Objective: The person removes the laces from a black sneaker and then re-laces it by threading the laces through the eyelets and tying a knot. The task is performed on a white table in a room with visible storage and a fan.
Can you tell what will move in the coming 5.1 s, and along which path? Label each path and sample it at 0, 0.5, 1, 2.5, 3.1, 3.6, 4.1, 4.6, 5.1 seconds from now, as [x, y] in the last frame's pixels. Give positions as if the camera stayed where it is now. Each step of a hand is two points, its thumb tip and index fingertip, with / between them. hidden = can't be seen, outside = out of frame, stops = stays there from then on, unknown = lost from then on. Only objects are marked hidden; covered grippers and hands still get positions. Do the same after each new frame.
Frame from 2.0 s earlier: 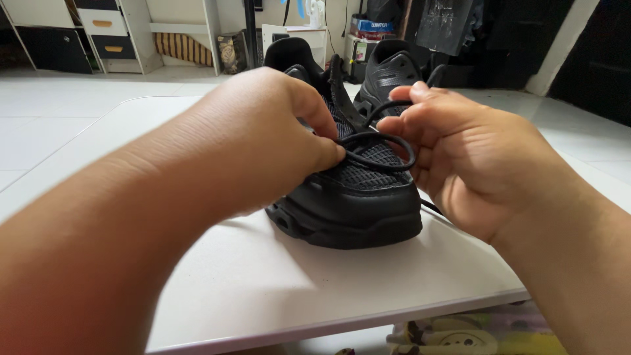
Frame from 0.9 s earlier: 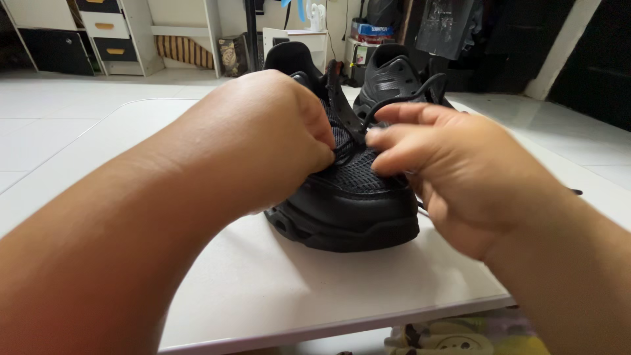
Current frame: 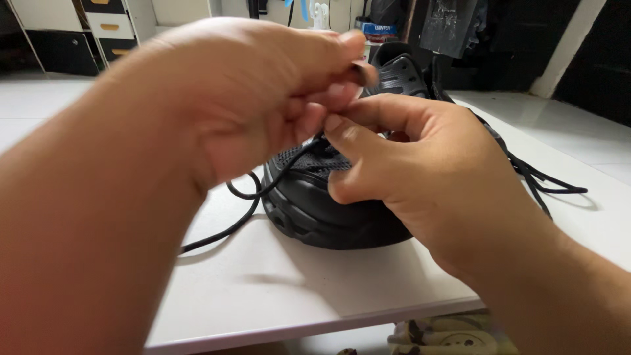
black shoelace: [311, 146] [318, 144] [343, 120] [318, 119] [343, 132] [358, 103] [347, 118] [345, 123] [347, 123]
left hand: [343, 41]/[337, 70] [334, 108]/[323, 121] [337, 144]/[332, 137] [362, 41]/[357, 49] [329, 56]/[328, 57] [333, 126]/[305, 136] [306, 116]/[300, 140] [299, 128]/[304, 137] [315, 146]/[300, 157]
right hand: [337, 146]/[335, 135] [402, 117]/[380, 81] [416, 89]/[397, 62] [370, 133]/[344, 102] [378, 118]/[353, 84] [366, 115]/[355, 105] [335, 145]/[333, 136] [331, 150]/[327, 142] [338, 147]/[329, 136]

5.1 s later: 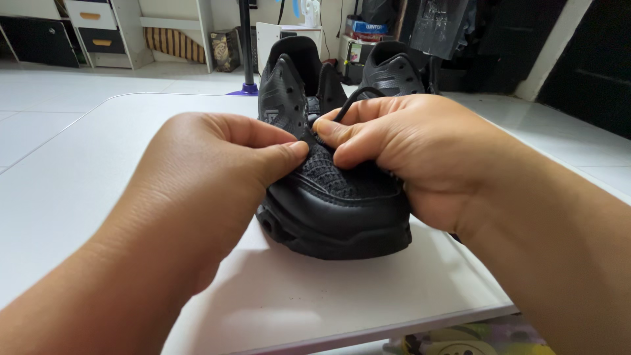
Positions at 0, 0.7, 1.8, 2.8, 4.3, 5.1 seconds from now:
black sneaker: [321, 163] [319, 160] [322, 149] [322, 149] [324, 143] [323, 129]
black shoelace: [335, 120] [314, 135] [332, 122] [332, 128] [320, 121] [297, 122]
left hand: [301, 144]/[286, 156] [241, 141]/[237, 158] [290, 118]/[275, 130] [285, 134]/[264, 136] [231, 120]/[205, 139] [209, 81]/[217, 89]
right hand: [325, 145]/[317, 133] [331, 133]/[324, 117] [349, 146]/[352, 119] [349, 155]/[356, 113] [359, 133]/[366, 134] [407, 75]/[402, 79]

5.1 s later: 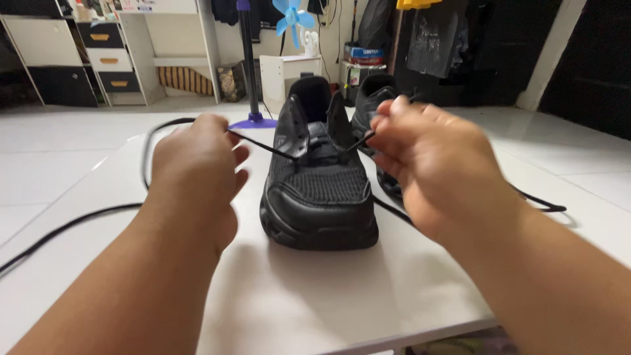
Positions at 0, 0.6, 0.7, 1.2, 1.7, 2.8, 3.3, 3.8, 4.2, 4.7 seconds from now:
black sneaker: [317, 173] [317, 173] [317, 173] [282, 172] [288, 176] stops
black shoelace: [296, 158] [356, 95] [385, 53] [319, 129] [419, 144] [410, 167] [399, 211] [358, 80] [284, 114] [294, 52]
left hand: [220, 125]/[227, 131] outside/[398, 36] [384, 27]/[376, 89] [206, 133]/[192, 153] [437, 67]/[426, 108] [416, 80]/[411, 93] [407, 60]/[414, 79] [329, 64]/[308, 97] [353, 36]/[342, 76] [271, 44]/[275, 75]
right hand: [391, 115]/[387, 119] outside outside [506, 12]/[495, 5] [410, 33]/[383, 5] [416, 57]/[379, 63] [411, 52]/[371, 47] [581, 61]/[597, 92] [379, 75]/[364, 86] [411, 74]/[394, 80]

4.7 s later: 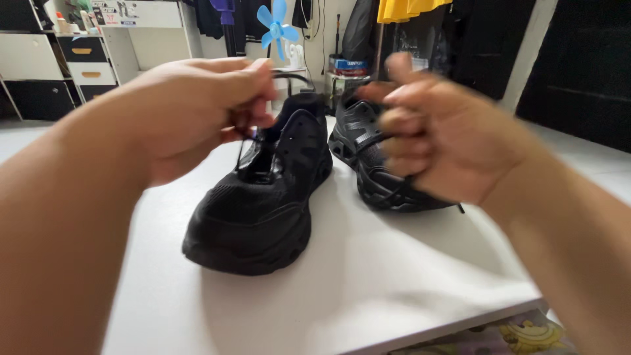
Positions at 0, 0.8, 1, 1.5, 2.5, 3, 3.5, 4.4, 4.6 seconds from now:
black sneaker: [262, 189] [322, 214] [325, 206] [325, 204] [325, 204] [332, 193] [334, 180] [357, 157] [322, 202]
black shoelace: [286, 76] [300, 148] [322, 115] [336, 113] [382, 112] [377, 90] [374, 1] outside [404, 71]
left hand: [264, 69]/[269, 97] [325, 202]/[312, 191] [325, 184]/[315, 185] [338, 101]/[347, 126] [382, 158]/[368, 171] [382, 174]/[370, 171] [385, 138]/[373, 150] [359, 136]/[354, 146] [323, 164]/[319, 170]
right hand: [397, 94]/[383, 99] [295, 121]/[286, 109] [328, 83]/[309, 66] [355, 77]/[328, 58] unknown

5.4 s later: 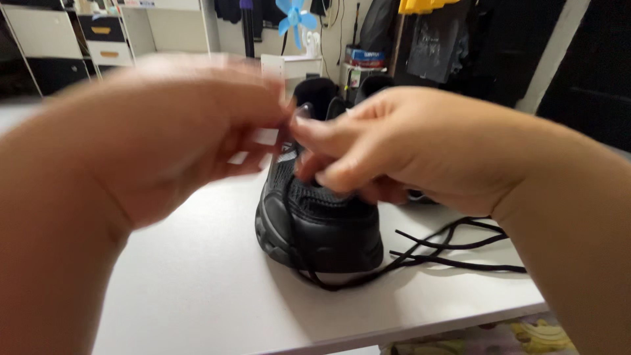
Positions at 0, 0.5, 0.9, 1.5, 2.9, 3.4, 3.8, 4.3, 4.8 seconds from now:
black sneaker: [317, 187] [317, 187] [317, 187] [317, 187] [317, 187] [317, 187] [319, 194] [324, 199] [328, 199]
black shoelace: [291, 217] [275, 188] [273, 179] [276, 184] [289, 180] [281, 188] [279, 195] [329, 196] [331, 197]
left hand: [284, 102]/[284, 113] [215, 97]/[202, 94] [204, 69]/[184, 89] [279, 97]/[276, 100] [315, 156]/[323, 146] [293, 148]/[285, 145] [308, 158]/[304, 158] [323, 170]/[324, 174] [329, 160]/[336, 167]
right hand: [308, 159]/[318, 177] [329, 105]/[338, 113] [365, 93]/[372, 95] [338, 116]/[326, 127] [351, 169]/[348, 142] [338, 177]/[337, 144] [361, 195]/[351, 161] [367, 201]/[354, 176] [353, 184]/[347, 176]

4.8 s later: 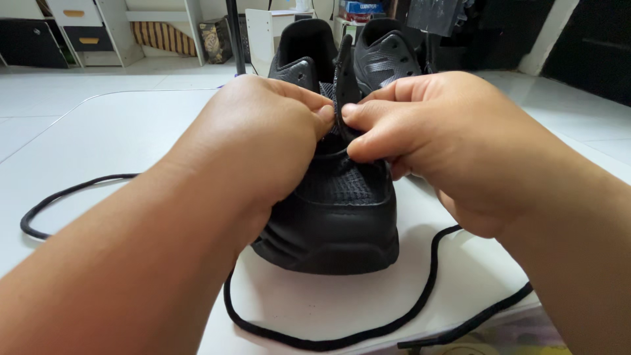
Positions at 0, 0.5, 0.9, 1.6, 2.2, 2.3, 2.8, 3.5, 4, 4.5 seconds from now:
black sneaker: [327, 158] [320, 152] [322, 153] [331, 153] [359, 158] [377, 161] [445, 165] [414, 147] [376, 141] [361, 139]
black shoelace: [330, 155] [337, 130] [342, 131] [357, 115] [384, 109] [403, 109] [471, 107] [442, 118] [398, 117] [387, 116]
left hand: [329, 110]/[336, 119] [329, 118]/[331, 125] [334, 123]/[338, 127] [338, 124]/[339, 129] [374, 101]/[380, 106] [388, 100]/[395, 106] [444, 110]/[442, 119] [423, 111]/[425, 107] [376, 117]/[380, 114] [340, 101]/[308, 99]
right hand: [357, 138]/[349, 130] [396, 113]/[386, 92] [378, 118]/[371, 104] [407, 95]/[406, 76] [396, 111]/[392, 97] [412, 113]/[409, 99] [519, 107]/[504, 95] [466, 112]/[467, 96] [468, 123]/[448, 76] [420, 138]/[398, 94]

